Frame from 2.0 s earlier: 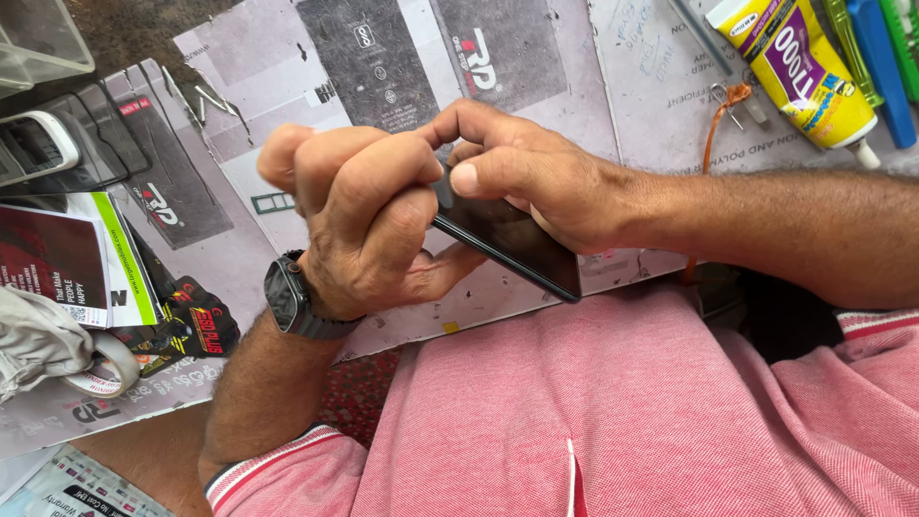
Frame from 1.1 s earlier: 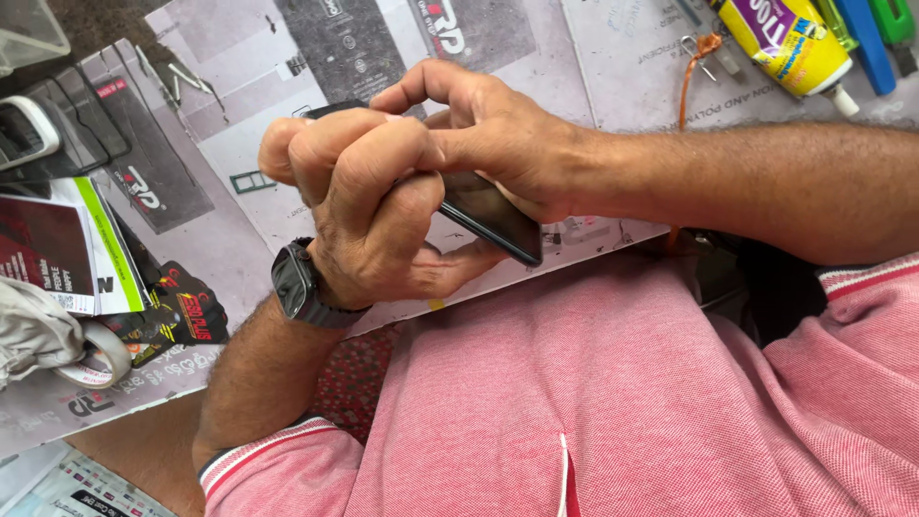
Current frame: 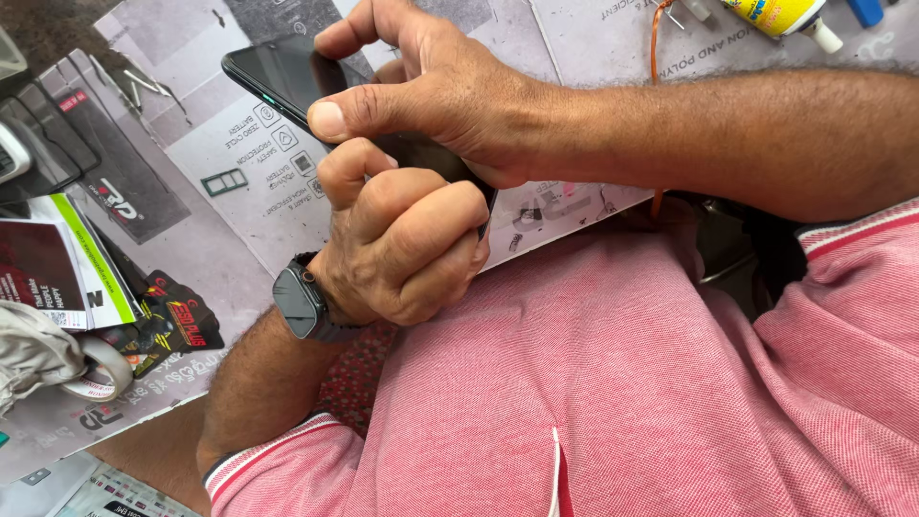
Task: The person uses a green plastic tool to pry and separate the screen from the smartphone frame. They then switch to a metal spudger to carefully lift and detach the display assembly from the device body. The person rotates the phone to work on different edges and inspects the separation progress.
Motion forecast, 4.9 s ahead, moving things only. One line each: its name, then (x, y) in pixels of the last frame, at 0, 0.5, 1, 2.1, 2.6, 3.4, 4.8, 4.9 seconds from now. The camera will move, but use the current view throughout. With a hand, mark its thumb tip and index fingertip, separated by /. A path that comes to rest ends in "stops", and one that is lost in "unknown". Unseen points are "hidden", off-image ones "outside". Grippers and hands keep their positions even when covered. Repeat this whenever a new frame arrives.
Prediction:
black smartphone: (345, 122) (354, 120) (360, 109) (382, 156) (376, 167) (381, 194) (351, 156) (343, 152)
left hand: (473, 222)/(477, 231) (476, 223)/(485, 234) (468, 231)/(483, 233) (422, 165)/(362, 181) (390, 159)/(290, 153) (357, 173)/(242, 188) (366, 170)/(266, 143) (358, 164)/(270, 134)
right hand: (329, 118)/(321, 52) (323, 133)/(325, 53) (320, 122)/(328, 43) (326, 106)/(307, 63) (320, 118)/(299, 84) (336, 170)/(302, 114) (360, 156)/(375, 131) (374, 188)/(383, 136)

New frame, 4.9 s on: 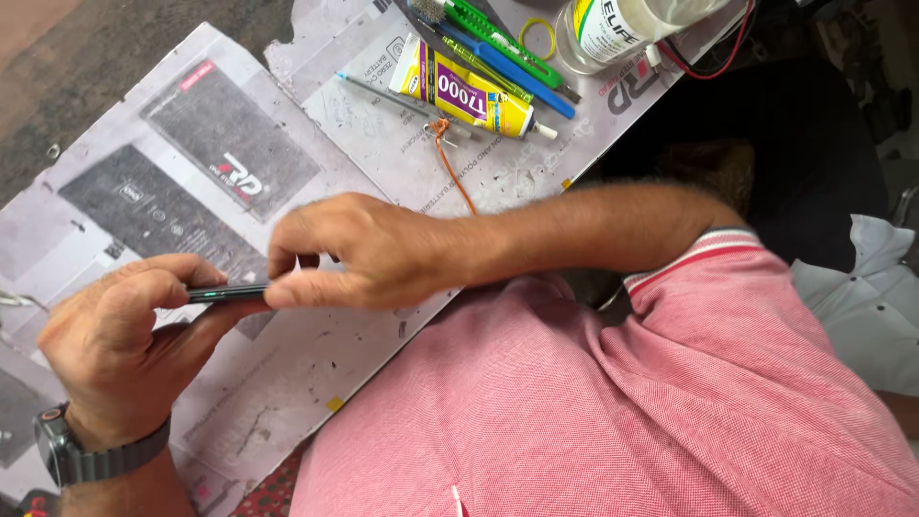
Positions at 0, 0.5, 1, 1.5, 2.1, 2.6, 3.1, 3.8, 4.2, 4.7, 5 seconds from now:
black smartphone: (247, 292) (263, 279) (264, 282) (255, 290) (209, 315) (183, 326) (170, 328) (186, 315) (197, 312) stops
green utility knife: (503, 43) (503, 43) (481, 9) (477, 38) (243, 295) (248, 338) (182, 186) stops
left hand: (259, 302)/(179, 292) (246, 309)/(178, 296) (256, 308)/(180, 310) (244, 315)/(171, 315) (209, 333)/(142, 334) (157, 332)/(141, 332) (135, 331)/(121, 337) (173, 316)/(91, 325) (194, 319)/(111, 314) (208, 310)/(114, 311) (204, 310)/(112, 317)
right hand: (280, 308)/(279, 273) (488, 131)/(477, 105) (521, 54)/(508, 29) (549, 71)/(526, 43) (285, 291)/(248, 267) (291, 344)/(254, 333) (230, 187)/(175, 193) (257, 324)/(208, 296) stops

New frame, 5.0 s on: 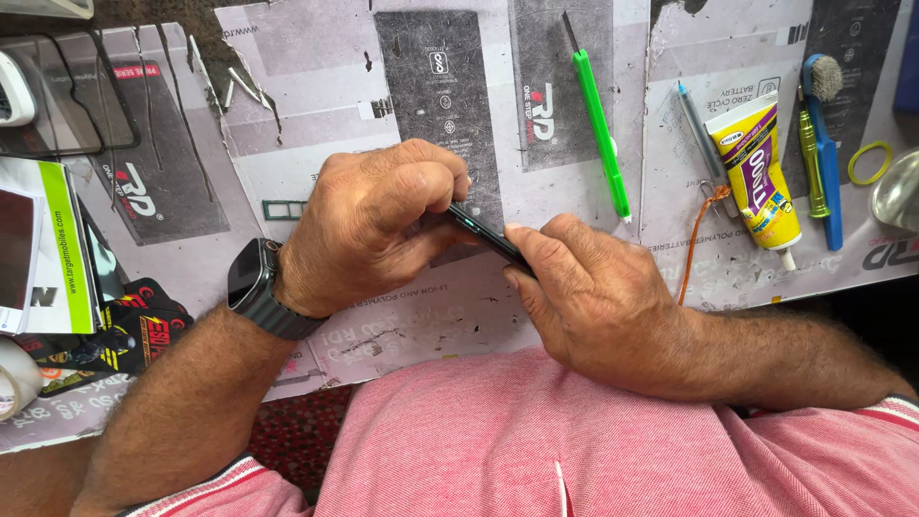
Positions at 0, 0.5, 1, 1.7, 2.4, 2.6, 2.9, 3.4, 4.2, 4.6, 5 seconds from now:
green utility knife: (600, 126) (600, 126) (600, 126) (654, 238) (595, 300) (610, 274) (609, 276) (607, 277) (630, 233) (609, 268) (601, 269)
right hand: (517, 282)/(512, 231) (510, 278)/(509, 228) (562, 232)/(566, 188) (647, 242)/(618, 150) (535, 270)/(521, 229) (536, 258)/(514, 233) (529, 249)/(512, 231) (526, 249)/(512, 234) (531, 231)/(520, 214) (520, 243)/(512, 224) (516, 246)/(504, 224)

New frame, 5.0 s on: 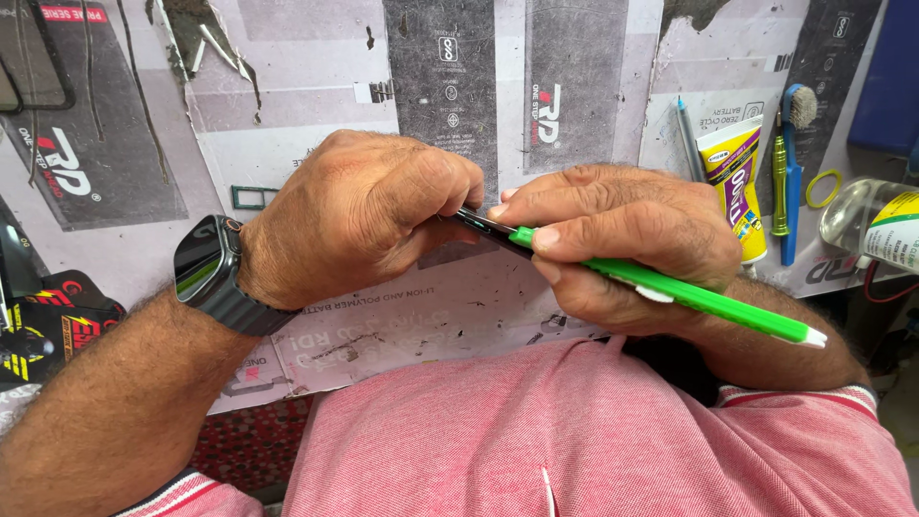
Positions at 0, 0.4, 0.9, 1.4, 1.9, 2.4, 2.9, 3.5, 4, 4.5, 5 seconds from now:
green utility knife: (656, 284) (656, 275) (657, 273) (654, 262) (665, 279) (680, 284) (692, 304) (708, 263) (715, 258) (699, 281) (671, 291)
left hand: (478, 232)/(460, 197) (475, 233)/(462, 199) (476, 230)/(464, 197) (481, 235)/(464, 201) (473, 227)/(452, 194) (473, 233)/(439, 200) (472, 228)/(443, 200) (472, 228)/(461, 195) (475, 225)/(451, 196) stops
right hand: (538, 252)/(543, 231) (537, 247)/(540, 223) (558, 262)/(537, 224) (535, 242)/(542, 226) (580, 245)/(521, 229) (588, 251)/(536, 233) (558, 264)/(572, 239) (573, 247)/(587, 226) (559, 228)/(583, 222) (558, 249)/(583, 237) (555, 265)/(572, 247)

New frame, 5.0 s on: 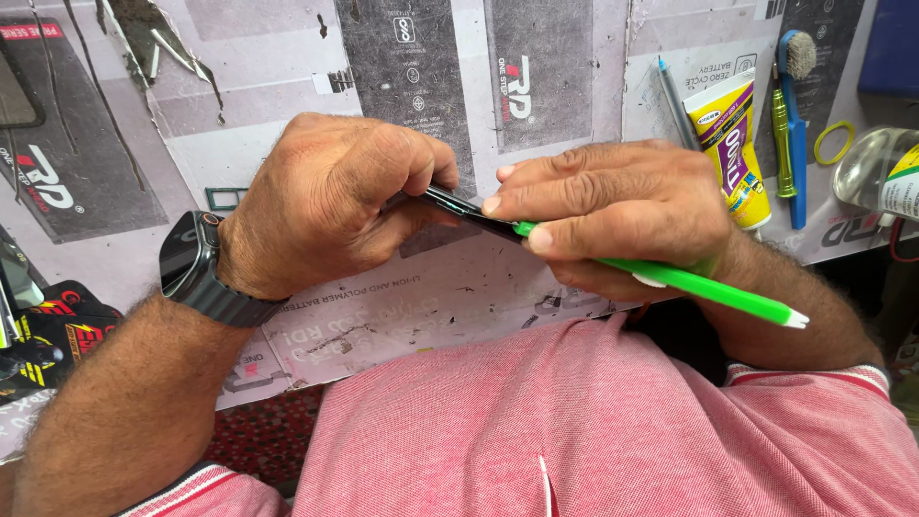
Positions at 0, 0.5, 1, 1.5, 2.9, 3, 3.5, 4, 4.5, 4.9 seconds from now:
black smartphone: (478, 217) (477, 218) (477, 216) (478, 215) (466, 230) (462, 226) (463, 226) (459, 224) (477, 229) (486, 239)
green utility knife: (649, 270) (644, 291) (650, 270) (652, 290) (633, 159) stops
left hand: (455, 207)/(422, 183) (447, 209)/(428, 180) (444, 203)/(402, 187) (452, 202)/(401, 190) (474, 223)/(401, 188) (478, 216)/(402, 185) (472, 204)/(401, 192) (466, 208)/(400, 191) (455, 203)/(427, 189) (474, 218)/(476, 206)
right hand: (538, 248)/(549, 229) (532, 265)/(541, 242) (564, 244)/(526, 210) (568, 256)/(541, 226) (511, 299)/(429, 143) (509, 302)/(430, 147) (506, 299)/(430, 150) (505, 295)/(425, 152) (493, 293)/(430, 145) (485, 290)/(429, 177)

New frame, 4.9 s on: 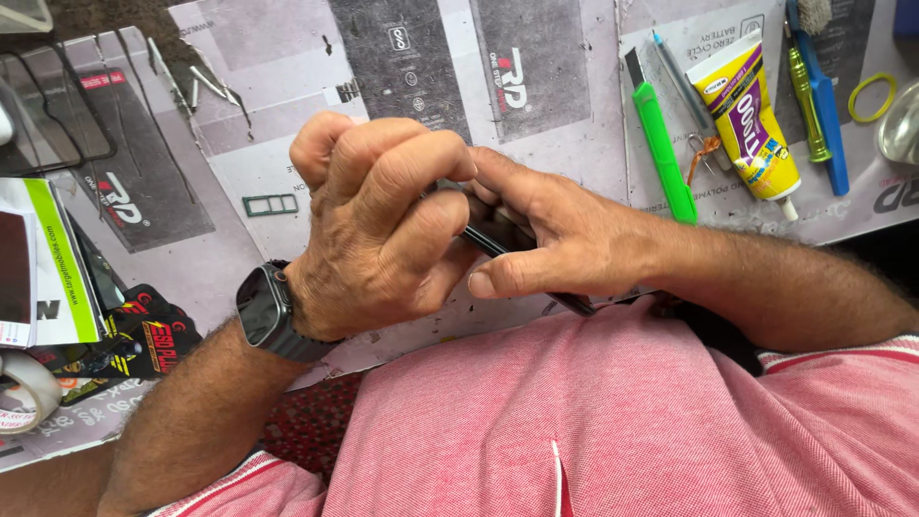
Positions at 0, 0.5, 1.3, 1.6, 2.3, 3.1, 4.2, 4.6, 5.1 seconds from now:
black smartphone: (484, 238) (504, 250) (472, 192) (490, 190) (498, 180) (499, 191) stops
left hand: (470, 219)/(458, 208) (485, 233)/(477, 234) (537, 295)/(548, 292) (540, 303)/(563, 284) (543, 315)/(568, 283) (540, 321)/(569, 305) (542, 315)/(557, 311) (518, 323)/(552, 310) (529, 311)/(549, 298)
right hand: (487, 287)/(436, 187) (489, 195)/(426, 154) (485, 184)/(429, 129) (499, 164)/(433, 134) (505, 154)/(436, 143) (504, 147)/(438, 143) (511, 149)/(437, 147) (506, 168)/(436, 148) (497, 180)/(444, 137)

